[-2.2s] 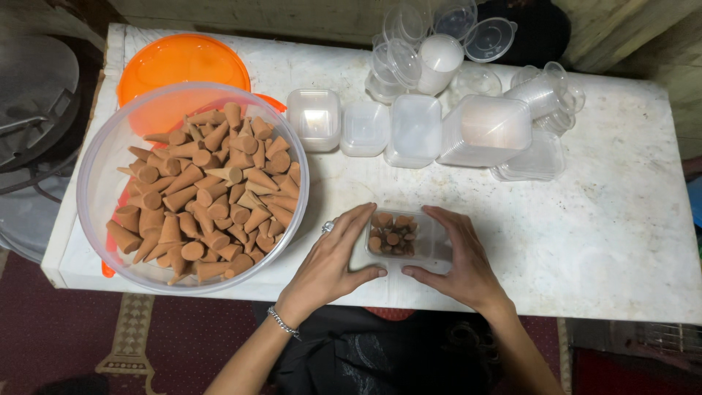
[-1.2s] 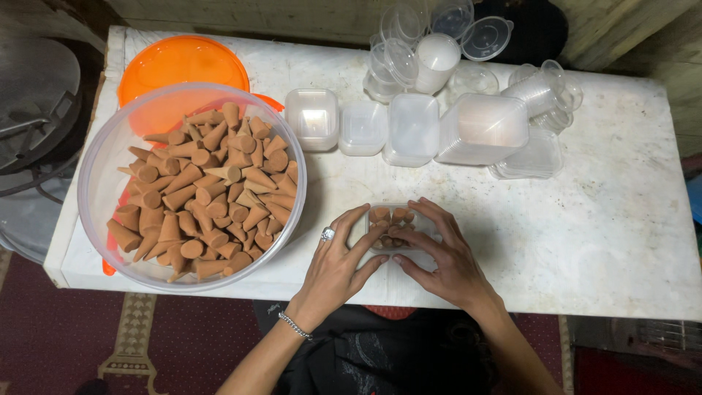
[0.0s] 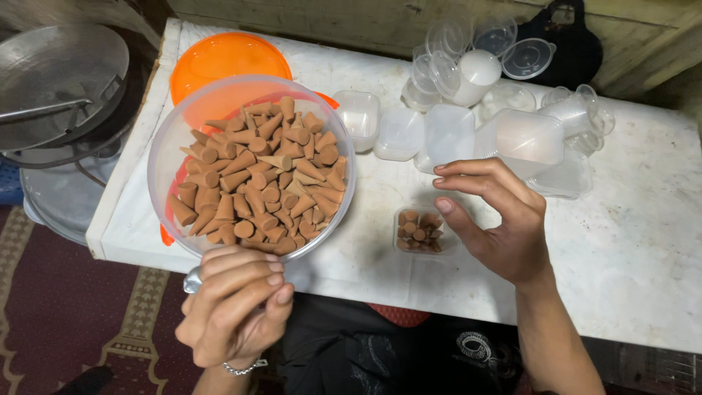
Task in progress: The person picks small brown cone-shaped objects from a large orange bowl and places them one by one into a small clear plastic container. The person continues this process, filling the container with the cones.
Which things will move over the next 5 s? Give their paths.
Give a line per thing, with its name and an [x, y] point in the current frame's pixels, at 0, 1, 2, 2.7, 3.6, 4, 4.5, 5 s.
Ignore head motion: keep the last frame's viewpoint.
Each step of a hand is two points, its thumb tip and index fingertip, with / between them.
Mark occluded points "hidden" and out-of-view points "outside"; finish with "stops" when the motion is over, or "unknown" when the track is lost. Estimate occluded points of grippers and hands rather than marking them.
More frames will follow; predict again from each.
brown cone: hidden hidden hidden hidden hidden hidden [166, 113] [225, 153]
left hand: [290, 285]/[277, 279] [190, 161]/[178, 148] [248, 140]/[242, 133] [242, 158]/[222, 145] [249, 158]/[242, 152] [235, 155]/[221, 138] [175, 119]/[170, 99] [239, 165]/[222, 126]
right hand: [439, 198]/[438, 186] [260, 145]/[257, 130] [267, 127]/[260, 109] [271, 147]/[273, 137] [281, 171]/[292, 154] [289, 142]/[278, 123] [285, 152]/[280, 135] [300, 174]/[310, 165]

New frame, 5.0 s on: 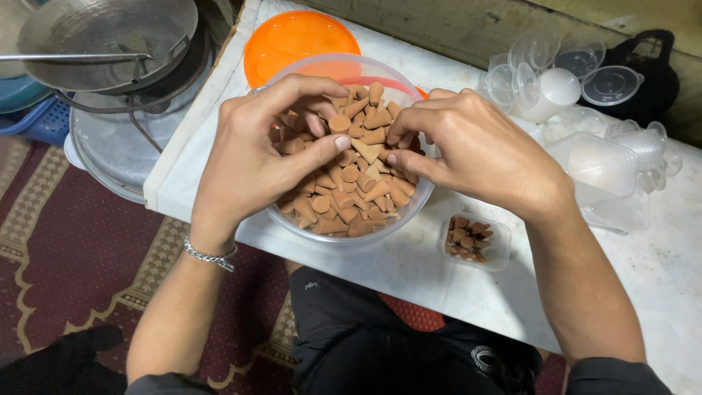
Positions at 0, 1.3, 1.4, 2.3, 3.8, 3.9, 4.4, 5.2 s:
brown cone: [339, 124] [430, 240] [472, 270] [478, 246] [470, 232] stops
brown cone: [388, 157] [515, 192] [527, 207] [501, 253] [484, 237] stops
left hand: [348, 138]/[344, 97] [424, 246]/[403, 217] [468, 283]/[443, 251] [473, 255]/[473, 252] [460, 239]/[463, 226] [462, 242]/[463, 229] [460, 243]/[463, 226] [466, 240]/[467, 223]
right hand: [390, 158]/[398, 151] [511, 200]/[514, 174] [522, 213]/[527, 193] [489, 261]/[493, 253] [478, 246]/[476, 235] [476, 246]/[470, 236] [494, 237]/[489, 227] [484, 240]/[474, 227]

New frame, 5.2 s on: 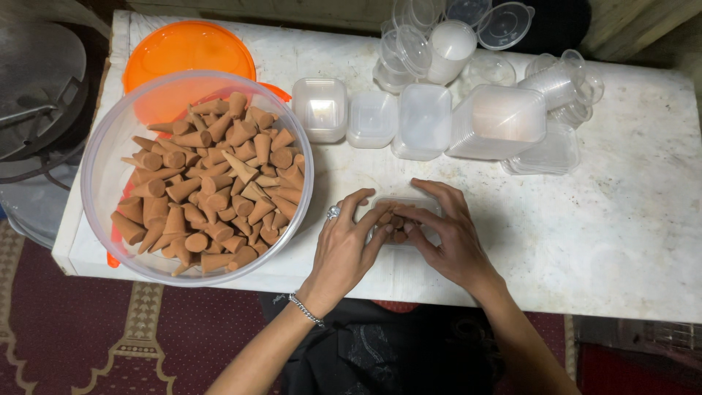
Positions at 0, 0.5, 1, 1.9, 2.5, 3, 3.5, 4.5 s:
left hand: [389, 228]/[389, 210] [389, 237]/[383, 203] [378, 245]/[377, 224] [205, 296]/[198, 287] [129, 223]/[120, 219] [102, 189]/[85, 178] [71, 119]/[56, 110] [150, 121]/[145, 136]
right hand: [409, 223]/[395, 212] [441, 219]/[424, 207] [437, 225]/[430, 211] [362, 178]/[357, 166] [225, 148]/[220, 138] [194, 128]/[179, 116] [210, 124]/[225, 126] [201, 130]/[207, 121]

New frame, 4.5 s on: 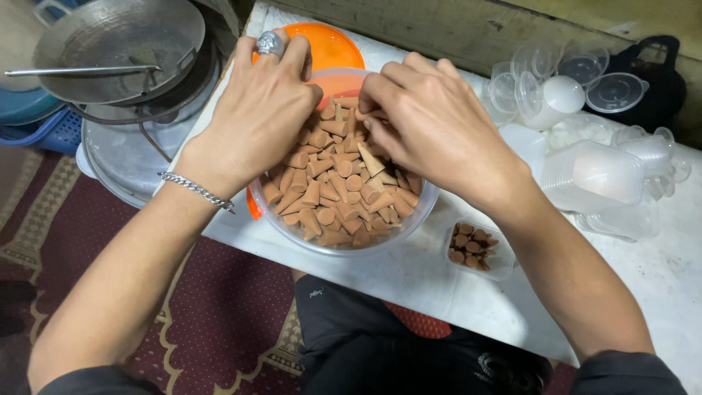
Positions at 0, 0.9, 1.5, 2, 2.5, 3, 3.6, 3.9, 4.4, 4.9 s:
brown cone: hidden [404, 147] [409, 162] [409, 163] [411, 163] [409, 163] [409, 164] [407, 161] [425, 151] [464, 166]
left hand: [307, 102]/[295, 113] [300, 103]/[294, 112] [298, 116]/[304, 115] [280, 121]/[302, 118] [287, 120]/[310, 105] [282, 123]/[320, 108] [277, 126]/[304, 123] [300, 120]/[309, 113] [376, 165]/[383, 160] [368, 172]/[364, 161]
right hand: [369, 120]/[375, 114] [400, 155]/[401, 132] [407, 169]/[407, 151] [406, 171]/[407, 157] [407, 171]/[409, 157] [406, 170]/[407, 157] [406, 169]/[405, 157] [404, 168]/[404, 154] [435, 154]/[415, 125] [467, 169]/[471, 151]

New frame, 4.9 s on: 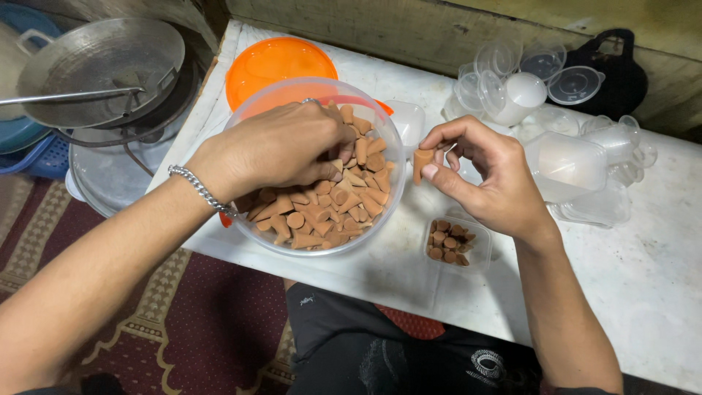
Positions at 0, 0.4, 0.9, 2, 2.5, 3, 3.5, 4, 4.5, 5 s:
brown cone: [421, 163] [456, 180] [494, 219] [470, 243] [469, 249] [468, 254] [467, 260] stops
brown cone: hidden [373, 140] [482, 237] [461, 243] [468, 246] [464, 250] [460, 255] stops
left hand: [336, 175]/[331, 166] [377, 149]/[393, 116] [483, 247]/[478, 234] [466, 254]/[464, 250] [476, 258]/[476, 256] [476, 258]/[471, 257] [458, 275]/[449, 211] [457, 273]/[447, 216] [452, 272]/[443, 211] [420, 281]/[407, 278]
right hand: [424, 166]/[427, 149] [462, 183]/[469, 169] [497, 223]/[504, 214] [471, 247]/[473, 238] [498, 245]/[490, 242] [498, 247]/[490, 243] [484, 254]/[485, 250] [479, 250]/[482, 251] [493, 250]/[483, 244] [533, 229]/[518, 223]

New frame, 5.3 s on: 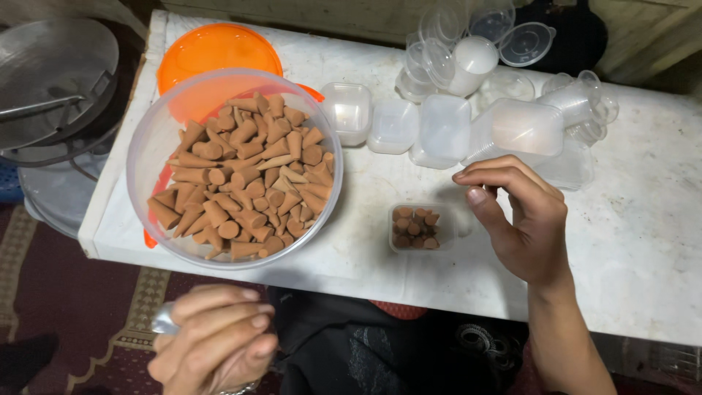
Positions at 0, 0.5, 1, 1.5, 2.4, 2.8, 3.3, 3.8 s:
pale tan cone: hidden hidden hidden hidden hidden [268, 160] [276, 152] [307, 161]
left hand: [275, 341]/[262, 323] [191, 217]/[157, 190] [149, 176]/[135, 148] [151, 159]/[146, 134] [174, 174]/[163, 141] [161, 185]/[163, 166] [225, 215]/[228, 201] [232, 195]/[225, 179]
right hand: [472, 188]/[462, 185] [311, 145]/[301, 138] [271, 145]/[261, 137] [264, 160]/[253, 155] [271, 163]/[275, 165] [271, 162]/[274, 156] [264, 154]/[266, 144] [293, 163]/[285, 153]

